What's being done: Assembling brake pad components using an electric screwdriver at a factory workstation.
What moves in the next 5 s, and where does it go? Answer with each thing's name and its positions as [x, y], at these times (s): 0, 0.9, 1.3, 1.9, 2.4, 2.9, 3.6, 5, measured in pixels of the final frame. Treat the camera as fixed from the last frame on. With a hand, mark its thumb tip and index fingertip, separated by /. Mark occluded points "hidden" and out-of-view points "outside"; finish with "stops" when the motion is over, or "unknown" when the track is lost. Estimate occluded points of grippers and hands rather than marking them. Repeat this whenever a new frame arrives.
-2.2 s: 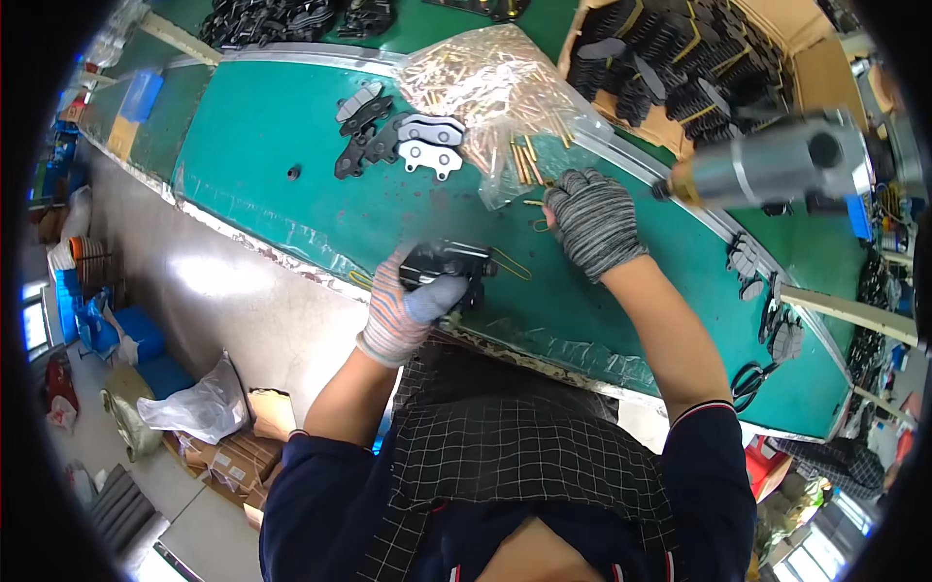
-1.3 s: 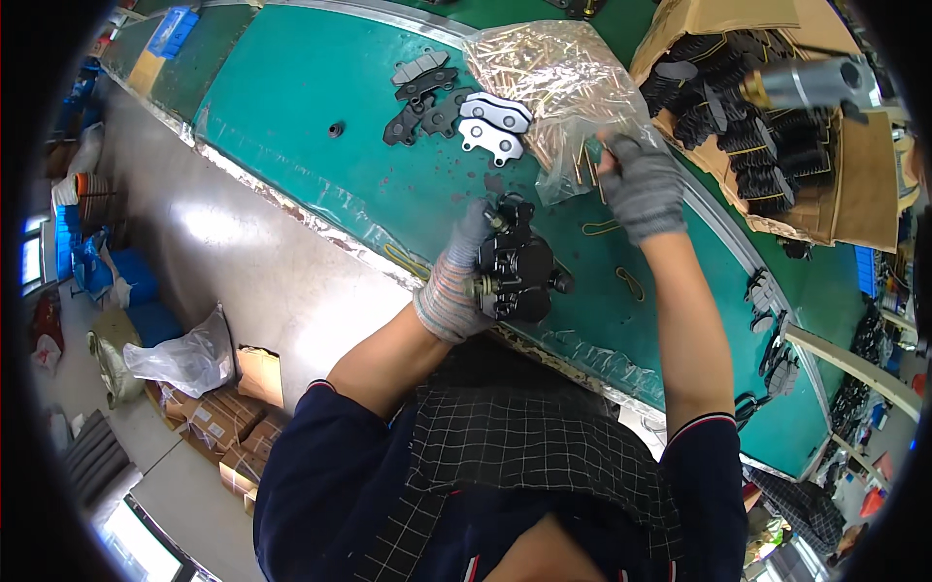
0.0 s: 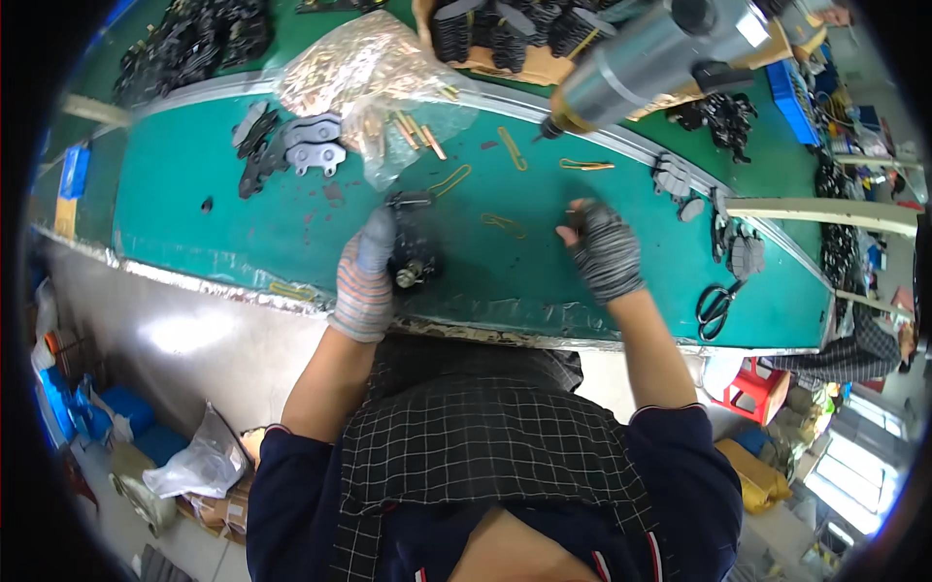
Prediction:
black brake caliper: [412, 244] [475, 231] [484, 244] [484, 211] [475, 218] [445, 219] [475, 258] [413, 232]
silver power screwdriver: [648, 61] [648, 61] [648, 61] [648, 61] [648, 61] outside [654, 171] [719, 93]
brass pin: [587, 164] [607, 177] [512, 238] [483, 201] [474, 209] [434, 201] [465, 240] hidden
brass pin: hidden hidden [530, 238] [503, 253] [473, 253] [440, 249] [472, 294] hidden
left hand: [375, 210]/[412, 202] [441, 172]/[477, 180] [446, 191]/[483, 189] [430, 153]/[489, 162] [416, 162]/[477, 172] [380, 172]/[437, 181] [416, 204]/[480, 212] [411, 236]/[395, 205]
right hand: [564, 227]/[573, 211] [611, 191]/[612, 181] [528, 247]/[534, 229] [527, 254]/[524, 243] [484, 277]/[478, 241] outside [696, 265]/[512, 92] [729, 151]/[712, 57]

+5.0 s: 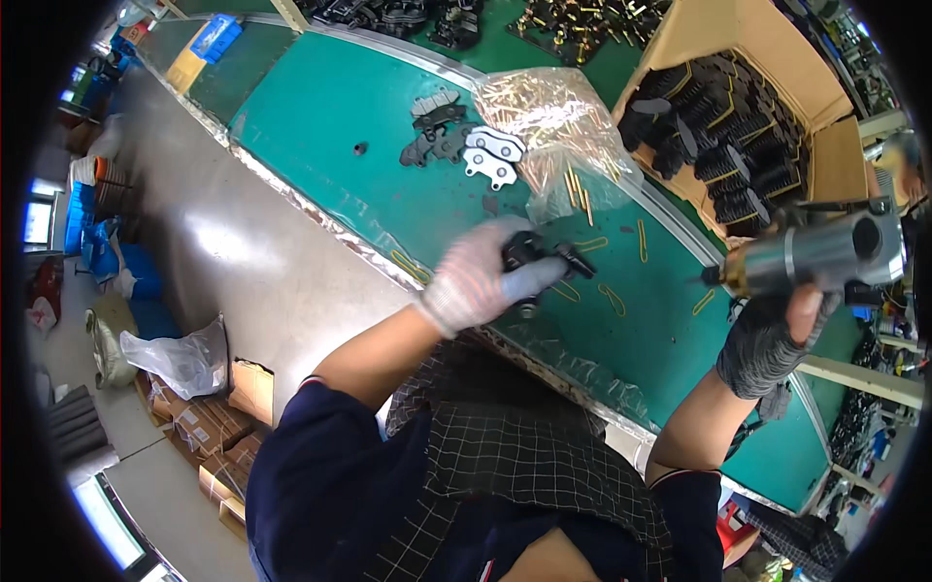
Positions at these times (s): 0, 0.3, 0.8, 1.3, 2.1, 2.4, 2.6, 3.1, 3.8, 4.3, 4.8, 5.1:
black brake caliper: [539, 266] [460, 246] [341, 23] [280, 52] stops
black brake caliper: hidden hidden hidden hidden hidden hidden hidden hidden hidden [771, 257] [679, 341] [609, 333]
silver power screwdriver: [808, 252] [796, 105] stops
clear plastic bag of brass pins: [556, 131] [556, 131] [556, 131] [540, 117] [683, 242] [722, 209] [702, 218] [698, 233] stops
black brake pad: hidden hidden hidden hidden hidden hidden hidden [479, 137] [533, 159] [537, 159] stops
dark gray brake pad: hidden hidden hidden hidden hidden hidden hidden hidden hidden [549, 187] [506, 168] [506, 168]
left hand: [564, 269]/[547, 237] [470, 248]/[463, 197] [497, 65]/[478, 26] [501, 185]/[508, 146] [642, 198]/[683, 239] [695, 177]/[702, 212] [672, 208]/[661, 197] [443, 112]/[436, 89] [527, 157]/[532, 128] [539, 181]/[554, 149] [574, 256]/[592, 227] [579, 245]/[579, 225]
right hand: [810, 295]/[818, 228] [669, 213]/[695, 185] [604, 150]/[610, 129] [539, 171]/[577, 130] [695, 264]/[708, 239] [691, 229]/[703, 216] [673, 236]/[686, 230] [667, 283]/[695, 264] [719, 309]/[746, 296] [770, 256]/[790, 251] [677, 362]/[700, 347] [658, 325]/[674, 306]

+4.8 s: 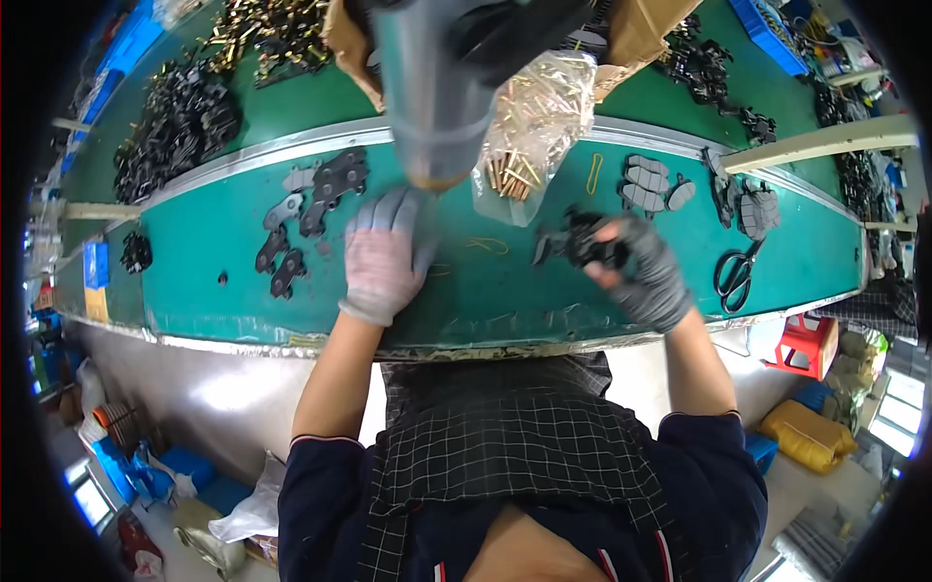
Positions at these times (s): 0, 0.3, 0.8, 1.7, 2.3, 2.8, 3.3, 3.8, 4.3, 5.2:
black brake caliper: [582, 242] [510, 280] [510, 280] [510, 280] [510, 280] [510, 280] [500, 287] [524, 258] [507, 217] [500, 222]
gray brake pad: [642, 198] [642, 198] [642, 198] [642, 198] [642, 198] [642, 198] [642, 198] [638, 197] [640, 219] hidden
gray brake pad: [680, 194] [680, 194] [680, 194] [680, 194] [680, 194] [680, 194] [680, 194] [680, 194] [680, 194] [594, 246]
yellow rubber band: [458, 168] [458, 168] [424, 217] hidden hidden hidden hidden hidden hidden hidden
yellow rubber band: [594, 173] [594, 173] [584, 186] [467, 207] [374, 230] hidden hidden hidden hidden hidden
yellow rubber band: [425, 274] [425, 274] [425, 274] [432, 270] [302, 251] [213, 317] stops
yellow rubber band: [488, 244] [488, 244] [488, 244] [478, 243] [372, 232] hidden hidden hidden hidden hidden
yellow rubber band: hidden hidden hidden [433, 243] [308, 246] hidden hidden hidden hidden hidden
left hand: [423, 238]/[417, 202] [428, 221]/[418, 202] [450, 180]/[441, 162] [424, 275]/[417, 256] [304, 264]/[297, 260] [188, 287]/[177, 279] [349, 275]/[339, 239] [483, 322]/[483, 283] [472, 266]/[479, 243] [499, 314]/[506, 285]
right hand: [593, 265]/[602, 237] [548, 241]/[554, 209] [587, 196]/[600, 193] [492, 238]/[494, 224] [381, 238]/[388, 220] [238, 243]/[238, 232] [507, 307]/[502, 252] [639, 214]/[645, 187] [643, 229]/[653, 210] [599, 272]/[588, 245]

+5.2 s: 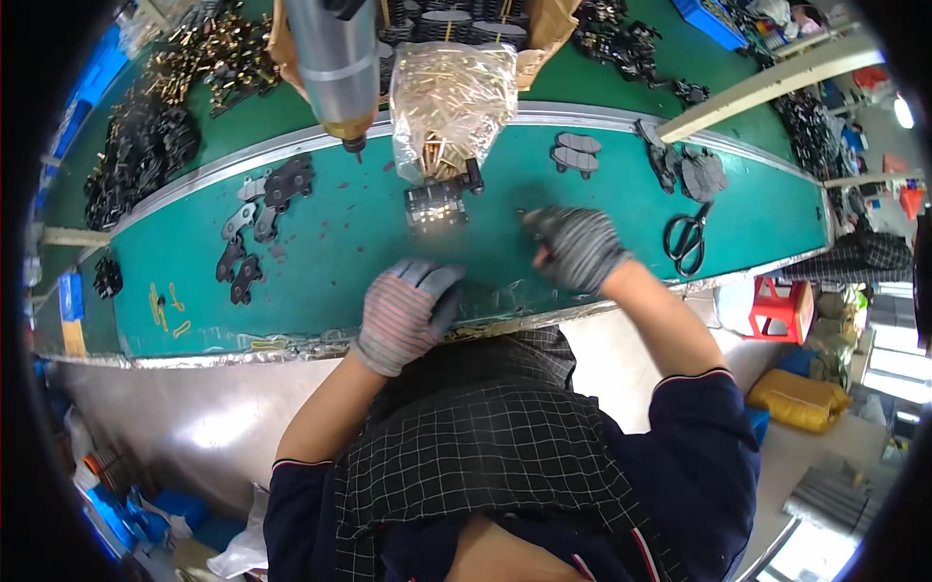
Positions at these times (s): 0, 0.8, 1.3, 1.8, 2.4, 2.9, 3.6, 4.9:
black brake caliper: [440, 202] [440, 202] [440, 202] [440, 202] [440, 202] [445, 175] [371, 276] [409, 285]
gray brake pad: hidden [468, 297] [451, 305] [451, 264] [452, 260] hidden hidden hidden
gray brake pad: [536, 224] [489, 267] [457, 296] [453, 259] [454, 255] hidden hidden hidden
left hand: [448, 298]/[451, 267] [448, 307]/[449, 277] [451, 304]/[448, 274] [430, 280]/[423, 249] [427, 270]/[423, 241] [459, 216]/[466, 196] [374, 271]/[373, 250] [354, 246]/[412, 232]
right hand: [545, 250]/[531, 225] [486, 259]/[477, 218] [468, 307]/[464, 267] [475, 273]/[472, 248] [485, 267]/[481, 242] [476, 218]/[471, 199] [411, 153]/[401, 138] [424, 271]/[419, 249]

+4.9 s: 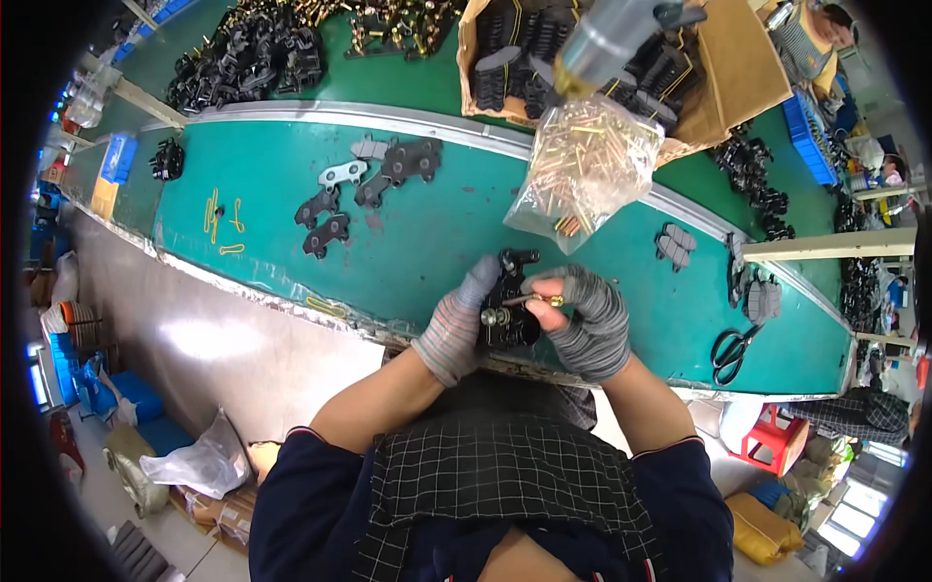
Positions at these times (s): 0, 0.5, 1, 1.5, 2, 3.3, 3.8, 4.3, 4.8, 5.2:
black brake caliper: [510, 303] [522, 300] [508, 276] [520, 281] [476, 237] [488, 260] [488, 263] [354, 127] hidden hidden
silver power screwdriver: [612, 39] [612, 39] [634, 46] [657, 54] [681, 64] [654, 224] [632, 250] [682, 80] [616, 107] [616, 107]
brass pin: [533, 300] [556, 290] [512, 260] [524, 268] [476, 221] hidden hidden hidden hidden hidden
brass pin: hidden hidden [570, 273] [526, 269] [487, 264] [500, 286] hidden hidden hidden hidden
left hand: [480, 248]/[524, 253] [493, 242]/[537, 254] [482, 230]/[526, 240] [491, 235]/[533, 241] [434, 196]/[480, 212] [452, 208]/[500, 223] [455, 211]/[505, 217] [322, 104]/[352, 104] [273, 45]/[295, 31] [519, 282]/[523, 258]
right hand: [534, 298]/[540, 277] [567, 303]/[572, 289] [552, 282]/[558, 254] [522, 335]/[533, 303] [658, 69]/[629, 0] [694, 282]/[597, 87] [588, 298]/[539, 174] [656, 155]/[745, 101] [720, 259]/[728, 246] [718, 247]/[740, 234]

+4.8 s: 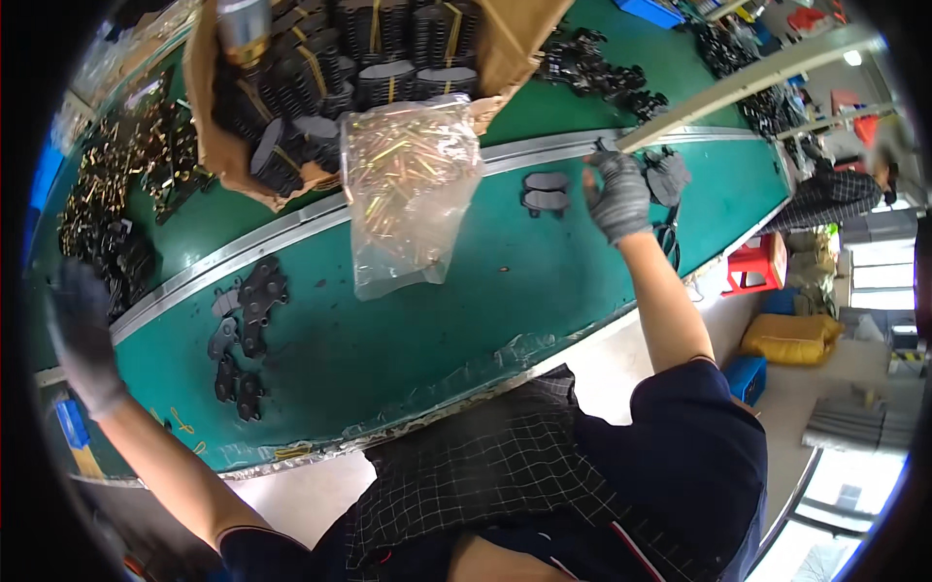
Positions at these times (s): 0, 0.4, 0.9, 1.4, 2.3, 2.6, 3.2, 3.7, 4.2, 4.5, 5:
black brake caliper: hidden hidden [508, 47] [442, 317] [414, 339] [442, 333] [376, 298] [376, 298] [369, 281] [349, 376] [382, 374]
clear plastic bag of brass pins: [409, 189] [409, 189] [409, 189] [409, 189] [409, 189] [409, 189] [409, 189] [409, 189] [409, 189] [409, 189] [388, 171]
gray brake pad: [545, 201] [545, 201] [545, 201] [545, 201] [486, 325] [486, 347] [433, 360] [385, 334] hidden hidden hidden
black brake pad: [264, 290] [264, 290] [264, 290] [254, 310] hidden hidden [426, 354] [389, 324] hidden hidden hidden
left hand: [88, 293]/[94, 262] [412, 354]/[400, 329] [465, 347]/[459, 327] [262, 324]/[233, 301] [483, 372]/[486, 358] [435, 361]/[437, 333] [415, 374]/[402, 354] [377, 355]/[356, 338] [371, 287]/[360, 263] [370, 381]/[330, 368] [392, 391]/[370, 365]
right hand: [587, 174]/[588, 157] [578, 162]/[593, 135] [505, 60]/[538, 43] [466, 335]/[441, 292] [498, 318]/[490, 294] [502, 348]/[493, 328] [451, 349]/[440, 329] [421, 307]/[407, 289] [383, 281]/[378, 271] [325, 307]/[324, 295] [368, 209]/[359, 154]

